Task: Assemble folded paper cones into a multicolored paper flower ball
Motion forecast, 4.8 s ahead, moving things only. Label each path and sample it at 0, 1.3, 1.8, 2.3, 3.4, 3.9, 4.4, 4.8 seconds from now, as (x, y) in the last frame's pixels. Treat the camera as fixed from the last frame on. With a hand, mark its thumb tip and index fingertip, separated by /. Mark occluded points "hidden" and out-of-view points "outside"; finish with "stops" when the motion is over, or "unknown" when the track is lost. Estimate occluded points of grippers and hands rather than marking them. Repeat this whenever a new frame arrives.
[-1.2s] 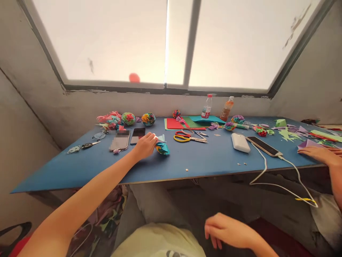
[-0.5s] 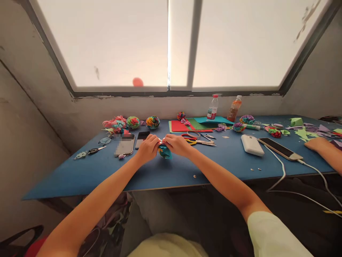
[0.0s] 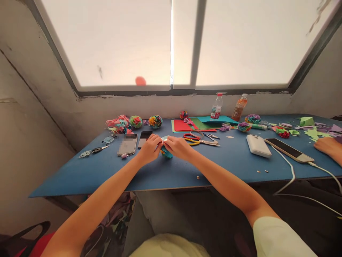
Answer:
teal and multicolored folded paper flower ball: (166, 149) (165, 151) (163, 151) (164, 147) (166, 152) (165, 151) (164, 148) (162, 142)
right hand: (164, 144)/(167, 146) (164, 146)/(163, 149) (164, 145)/(166, 149) (162, 144)/(164, 147) (209, 124)/(218, 118) (211, 126)/(218, 120) (211, 125)/(218, 119) (198, 128)/(203, 122)

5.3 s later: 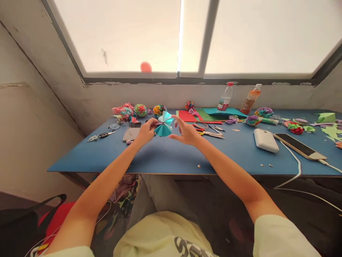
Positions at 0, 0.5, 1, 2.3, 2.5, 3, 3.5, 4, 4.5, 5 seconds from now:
teal and multicolored folded paper flower ball: (164, 125) (163, 124) (168, 134) (167, 128) (167, 130) (168, 141) stops
left hand: (157, 127)/(158, 125) (159, 125)/(158, 123) (164, 132)/(166, 123) (162, 127)/(160, 126) (162, 128)/(161, 125) (165, 135)/(166, 133) (164, 133)/(165, 135) (165, 132)/(164, 136) (165, 134)/(163, 138) (164, 133)/(160, 139)
right hand: (169, 135)/(172, 117) (168, 133)/(167, 126) (176, 127)/(170, 128) (172, 128)/(171, 122) (172, 130)/(169, 125) (168, 137)/(168, 137) stops

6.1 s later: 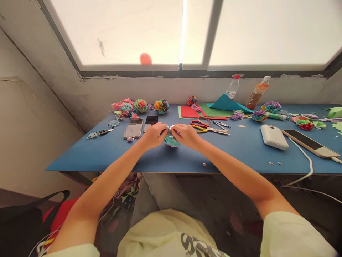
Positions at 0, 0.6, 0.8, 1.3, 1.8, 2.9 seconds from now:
teal and multicolored folded paper flower ball: (172, 138) (171, 137) (170, 136) (172, 136) (170, 131) (170, 131)

